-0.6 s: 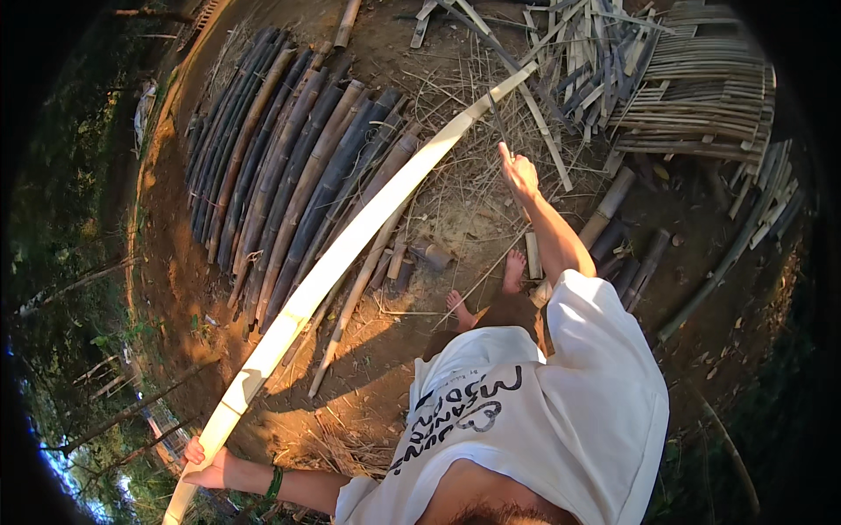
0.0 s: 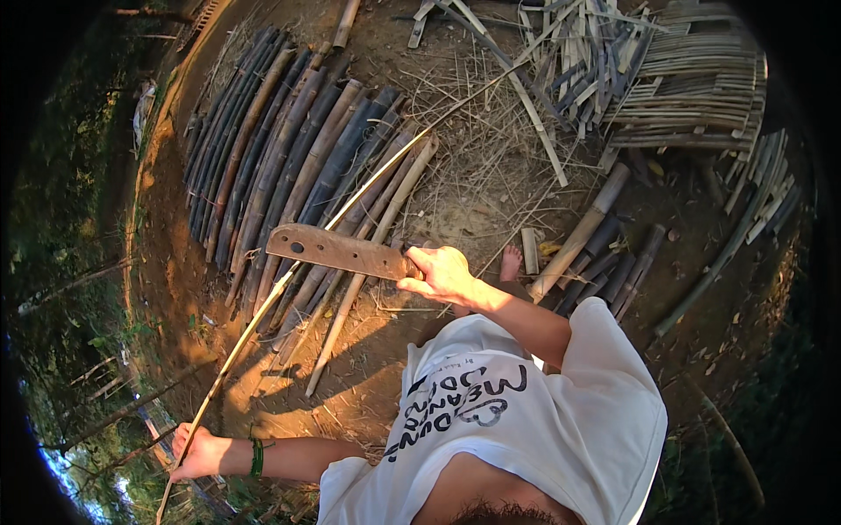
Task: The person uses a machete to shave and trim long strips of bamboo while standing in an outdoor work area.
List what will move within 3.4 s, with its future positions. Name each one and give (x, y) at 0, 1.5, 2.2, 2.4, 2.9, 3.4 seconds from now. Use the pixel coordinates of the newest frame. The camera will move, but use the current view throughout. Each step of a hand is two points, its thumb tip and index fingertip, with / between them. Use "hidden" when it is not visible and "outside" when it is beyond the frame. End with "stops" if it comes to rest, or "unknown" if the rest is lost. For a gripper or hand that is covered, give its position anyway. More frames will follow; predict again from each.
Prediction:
long pale bamboo strip: (319, 234) (328, 247) (326, 267) (329, 258) (321, 250) (314, 282)
rusty machete: (352, 255) (385, 219) (409, 184) (417, 165) (479, 160) (436, 190)
left hand: (173, 485)/(178, 455) (175, 491)/(180, 459) (179, 500)/(179, 466) (183, 489)/(185, 455) (174, 483)/(178, 452) (183, 509)/(180, 474)
right hand: (400, 285)/(424, 265) (431, 245)/(461, 230) (439, 220)/(465, 213) (447, 197)/(473, 195) (494, 170)/(516, 184) (462, 240)/(481, 245)

